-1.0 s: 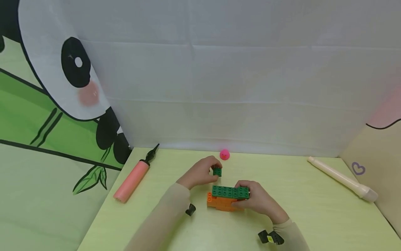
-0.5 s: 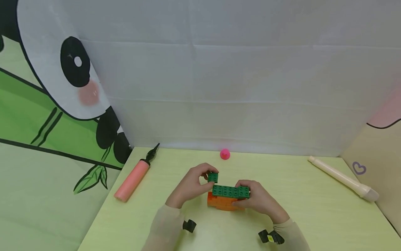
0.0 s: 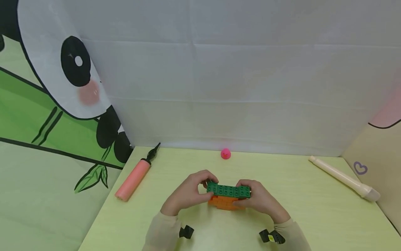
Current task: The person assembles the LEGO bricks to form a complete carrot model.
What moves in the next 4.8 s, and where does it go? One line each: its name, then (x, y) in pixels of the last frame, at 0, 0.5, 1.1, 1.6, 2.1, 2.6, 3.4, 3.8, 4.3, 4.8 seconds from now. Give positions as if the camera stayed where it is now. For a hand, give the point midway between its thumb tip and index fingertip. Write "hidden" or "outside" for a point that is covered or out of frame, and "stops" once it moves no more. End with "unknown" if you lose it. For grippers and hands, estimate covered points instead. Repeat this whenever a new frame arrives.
small green LEGO brick: (212, 186) (214, 187) (213, 187) (212, 188) (213, 188) (212, 187) (212, 186) (213, 182) (214, 167) (215, 163)
orange and green LEGO carrot model: (228, 198) (228, 198) (228, 198) (228, 198) (228, 198) (227, 198) (228, 198) (228, 195) (227, 185) (227, 181)
left hand: (210, 187) (211, 189) (211, 189) (211, 190) (211, 190) (213, 189) (206, 196) (206, 194) (208, 181) (208, 178)
right hand: (229, 198) (229, 198) (229, 199) (228, 199) (228, 199) (228, 198) (235, 201) (236, 198) (236, 187) (235, 183)

